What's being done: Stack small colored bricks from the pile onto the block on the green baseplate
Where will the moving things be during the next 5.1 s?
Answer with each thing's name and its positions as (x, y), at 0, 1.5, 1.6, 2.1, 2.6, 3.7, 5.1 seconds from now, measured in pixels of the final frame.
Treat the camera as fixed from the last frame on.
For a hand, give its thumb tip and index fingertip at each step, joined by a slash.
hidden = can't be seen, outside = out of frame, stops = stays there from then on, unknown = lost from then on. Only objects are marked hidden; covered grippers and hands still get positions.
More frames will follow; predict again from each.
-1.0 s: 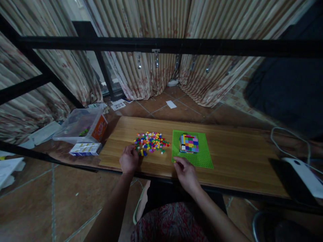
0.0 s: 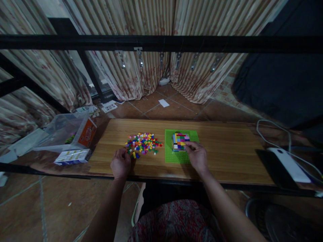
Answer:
right hand: (186, 145)/(184, 144) (188, 142)/(190, 140) (187, 144)/(189, 142) (157, 157)/(155, 154) (158, 151)/(155, 149) (145, 146)/(142, 147) (141, 148)/(141, 149)

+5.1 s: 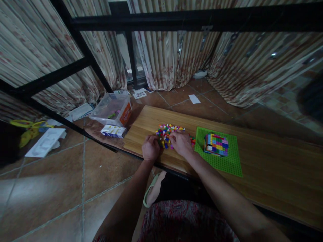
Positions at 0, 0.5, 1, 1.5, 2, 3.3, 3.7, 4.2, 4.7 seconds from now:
right hand: (171, 138)/(170, 139) (169, 139)/(168, 139) (198, 157)/(194, 152) (180, 156)/(177, 154) (192, 154)/(188, 152) (180, 148)/(179, 145) (187, 141)/(181, 139) (184, 140)/(182, 140) (182, 139)/(182, 139)

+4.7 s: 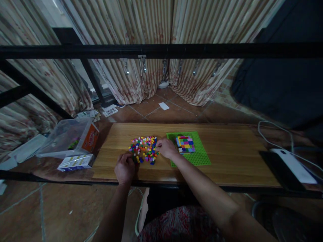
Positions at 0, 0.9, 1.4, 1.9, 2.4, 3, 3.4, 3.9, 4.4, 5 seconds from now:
right hand: (157, 149)/(156, 149) (196, 147)/(194, 146) (192, 145)/(189, 145) (192, 144)/(191, 143) (191, 145)/(192, 142) (191, 143)/(193, 142) (154, 152)/(151, 152) (158, 152)/(154, 153) (151, 155)/(149, 155) (151, 154)/(150, 156)

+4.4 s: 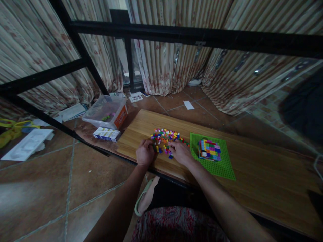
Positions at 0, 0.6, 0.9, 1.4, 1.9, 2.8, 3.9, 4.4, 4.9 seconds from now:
right hand: (170, 148)/(167, 148) (171, 147)/(168, 149) (170, 150)/(167, 148) (172, 151)/(169, 148) (174, 150)/(172, 146) (177, 148)/(175, 149) (186, 158)/(183, 157) (225, 158)/(222, 158) (219, 153)/(217, 152)

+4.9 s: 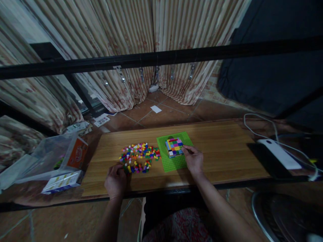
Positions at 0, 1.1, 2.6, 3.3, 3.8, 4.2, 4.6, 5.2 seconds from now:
right hand: (183, 148)/(182, 148) (182, 146)/(184, 149) (151, 158)/(149, 156) (187, 152)/(185, 150) (184, 147)/(185, 148) (181, 145)/(183, 147) stops

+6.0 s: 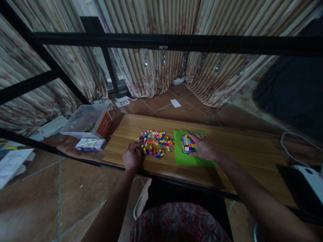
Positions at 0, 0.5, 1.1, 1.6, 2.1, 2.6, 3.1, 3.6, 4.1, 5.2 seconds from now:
green baseplate with multicolored block: (193, 148) (198, 149) (201, 150) stops
pile of small colored bricks: (155, 143) (155, 143) (154, 143) (156, 145) (157, 146) (158, 149) stops
left hand: (136, 148)/(139, 147) (137, 148)/(140, 148) (147, 137)/(143, 130) (153, 136)/(154, 132) (147, 129)/(149, 126) (152, 136)/(156, 132) (142, 140)/(143, 136) (144, 143)/(146, 139) (143, 144)/(148, 141) (209, 208)/(200, 205)
right hand: (190, 154)/(186, 134) (187, 153)/(187, 134) (159, 138)/(163, 131) (156, 138)/(156, 132) (157, 126)/(155, 123) (160, 134)/(156, 132) (159, 136)/(156, 136) (160, 136)/(156, 137) (150, 140)/(147, 140) (211, 209)/(206, 204)

